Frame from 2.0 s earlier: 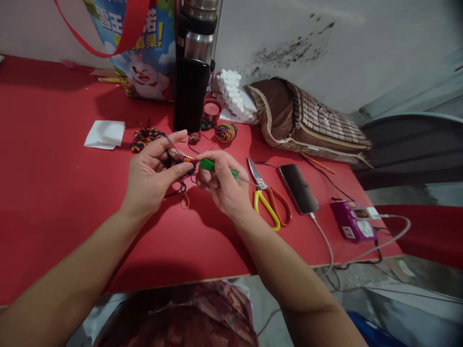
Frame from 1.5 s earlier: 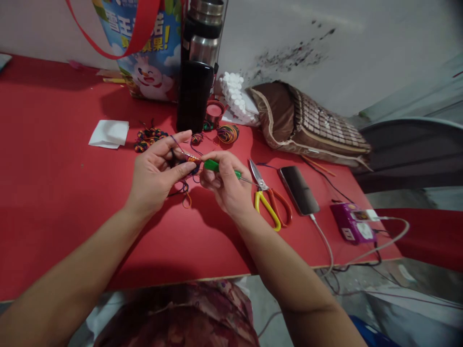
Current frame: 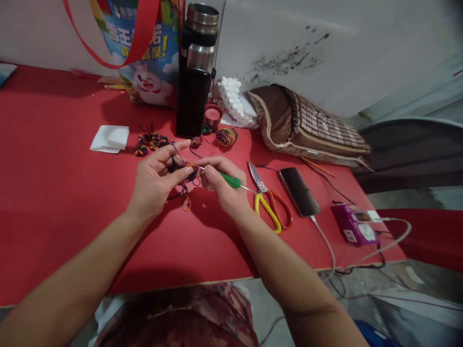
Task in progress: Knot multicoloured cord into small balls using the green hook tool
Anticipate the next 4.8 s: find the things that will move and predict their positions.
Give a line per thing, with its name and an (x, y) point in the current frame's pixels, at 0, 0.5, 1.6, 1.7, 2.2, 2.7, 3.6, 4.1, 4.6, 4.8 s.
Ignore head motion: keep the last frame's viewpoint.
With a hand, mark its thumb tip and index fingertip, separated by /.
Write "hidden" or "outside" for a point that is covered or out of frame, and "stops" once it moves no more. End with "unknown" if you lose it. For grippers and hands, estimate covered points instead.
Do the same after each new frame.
green-handled crochet hook: (225, 178) (226, 179) (221, 182) (220, 182) (215, 183) (211, 182) (230, 173) (230, 174) (229, 176) (227, 179)
multicoloured knotted cord piece: (191, 171) (192, 173) (192, 167) (191, 167) (191, 166) (192, 169) (195, 183) (193, 181) stops
left hand: (193, 168)/(191, 146) (195, 170)/(194, 146) (195, 167)/(191, 144) (194, 167)/(190, 144) (192, 166)/(186, 139) (196, 170)/(192, 144) (199, 188)/(209, 160) (197, 185)/(205, 157) (194, 182)/(201, 153) (195, 180)/(200, 152)
right hand: (203, 166)/(195, 165) (204, 165)/(198, 168) (197, 172)/(194, 169) (197, 172)/(193, 169) (201, 176)/(190, 161) (199, 177)/(190, 160) (233, 144)/(211, 172) (230, 147)/(212, 173) (224, 153)/(206, 173) (219, 158)/(202, 175)

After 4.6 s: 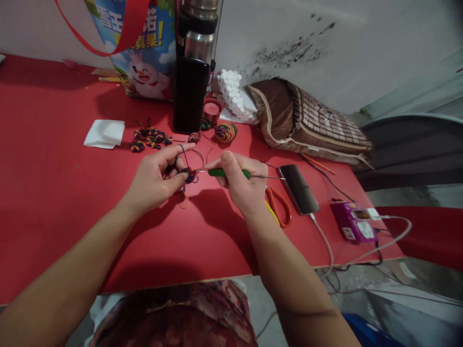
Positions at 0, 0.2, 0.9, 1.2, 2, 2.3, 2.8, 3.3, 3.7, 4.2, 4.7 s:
green-handled crochet hook: (227, 173) (225, 175) (201, 191) (203, 191) (226, 170) (223, 171) (214, 167) (215, 170) (212, 175) (219, 170) (230, 172)
multicoloured knotted cord piece: (190, 175) (189, 175) (180, 166) (181, 164) (184, 169) (194, 173) (189, 166) (191, 167) (191, 168) (190, 166) (186, 167)
left hand: (191, 178)/(199, 148) (193, 177)/(198, 147) (191, 164)/(187, 138) (185, 160)/(189, 140) (186, 166)/(193, 146) (200, 172)/(198, 144) (194, 165)/(190, 139) (196, 165)/(188, 141) (198, 167)/(189, 141) (195, 166)/(187, 137) (192, 166)/(188, 137)
right hand: (222, 147)/(204, 169) (217, 153)/(199, 171) (180, 183)/(177, 164) (186, 182)/(180, 167) (213, 157)/(204, 168) (221, 154)/(203, 164) (213, 148)/(196, 158) (208, 155)/(194, 158) (203, 168)/(191, 160) (216, 155)/(200, 158) (223, 155)/(207, 159)

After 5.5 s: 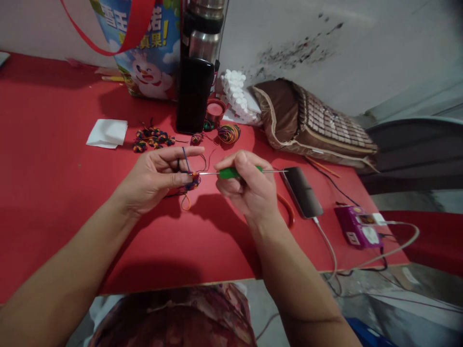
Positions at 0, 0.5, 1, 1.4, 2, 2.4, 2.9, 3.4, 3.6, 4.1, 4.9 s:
green-handled crochet hook: (237, 173) (223, 167) (220, 167) (222, 167) (223, 167) (224, 167) (223, 166) (223, 168) (220, 169) stops
multicoloured knotted cord piece: (193, 179) (196, 167) (193, 165) (193, 165) (191, 164) (192, 165) (193, 164) (192, 165) (187, 165) (189, 167) (191, 169)
left hand: (202, 178)/(202, 149) (198, 168)/(190, 135) (196, 168)/(190, 137) (195, 167)/(189, 136) (194, 165)/(188, 137) (194, 166)/(188, 139) (194, 165)/(189, 139) (194, 167)/(189, 139) (194, 165)/(187, 134) stops
right hand: (236, 146)/(217, 168) (224, 136)/(206, 155) (224, 151)/(197, 155) (227, 151)/(198, 156) (230, 147)/(201, 158) (231, 144)/(201, 158) (231, 145)/(201, 155) (230, 146)/(201, 157) (225, 146)/(197, 159) (222, 152)/(194, 156) (223, 151)/(192, 158)

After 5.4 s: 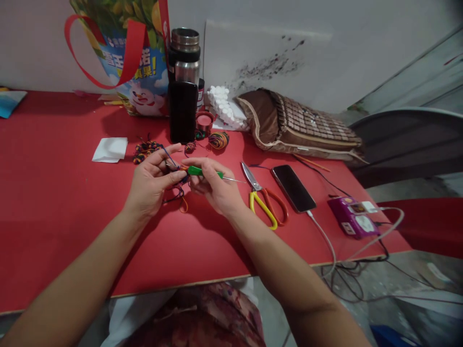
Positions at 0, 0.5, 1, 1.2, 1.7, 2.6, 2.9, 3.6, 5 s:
green-handled crochet hook: (205, 173) (207, 172) (200, 177) (196, 181) (202, 175) stops
multicoloured knotted cord piece: (182, 173) (185, 174) (184, 173) (180, 173) (176, 170) (172, 167) stops
left hand: (189, 173)/(180, 146) (187, 170)/(175, 139) (186, 168)/(178, 146) (186, 169)/(179, 152) (179, 165)/(171, 145) (177, 165)/(169, 140) (176, 167)/(168, 138) (172, 164)/(166, 137) (174, 163)/(167, 137)
right hand: (201, 158)/(183, 166) (197, 163)/(189, 161) (189, 172)/(180, 166) (186, 179)/(177, 165) (192, 172)/(183, 163) (193, 172)/(183, 164) (192, 172)/(183, 165) (191, 175)/(180, 167) (192, 177)/(182, 164)

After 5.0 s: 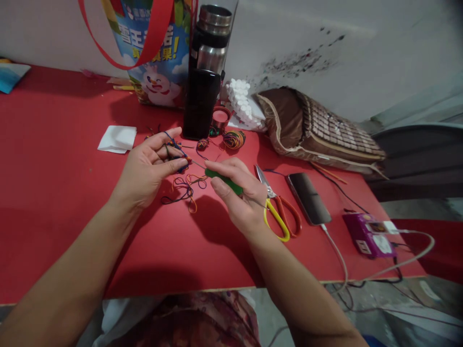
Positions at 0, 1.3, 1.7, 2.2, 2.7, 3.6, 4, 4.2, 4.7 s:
multicoloured knotted cord piece: (184, 165) (184, 166) (189, 169) (193, 171) (198, 175) (193, 174) (189, 168) stops
left hand: (190, 161)/(184, 131) (190, 165)/(187, 136) (195, 167)/(188, 133) (198, 168)/(187, 127) (204, 172)/(194, 137) (198, 170)/(190, 139) (195, 167)/(187, 137) stops

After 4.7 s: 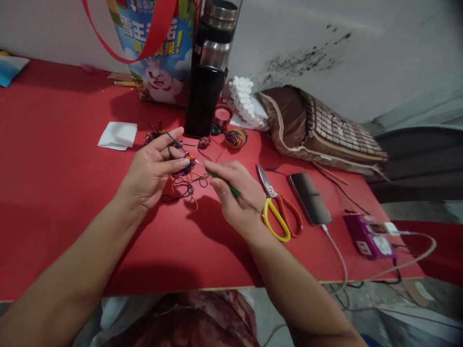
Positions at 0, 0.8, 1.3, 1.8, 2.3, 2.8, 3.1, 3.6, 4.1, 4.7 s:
green-handled crochet hook: (224, 181) (224, 186) (224, 187) (223, 189) (228, 186) (230, 168) (231, 168) (225, 171) (230, 170) (220, 179)
multicoloured knotted cord piece: (188, 164) (183, 162) (179, 159) (174, 158) (174, 160) (193, 162) (194, 163) (193, 169) (195, 169) (198, 173)
left hand: (195, 163)/(186, 132) (190, 161)/(185, 131) (185, 159)/(184, 129) (184, 158)/(185, 129) (184, 160)/(192, 135) (198, 159)/(192, 130) (200, 161)/(190, 127) (200, 165)/(192, 128) (201, 167)/(194, 132) (206, 169)/(192, 126)
right hand: (209, 181)/(199, 164) (206, 181)/(197, 168) (207, 182)/(197, 168) (205, 184)/(194, 174) (208, 182)/(197, 175) (228, 162)/(216, 157) (229, 159)/(216, 156) (223, 160)/(211, 159) (229, 158)/(213, 158) (212, 172)/(202, 165)

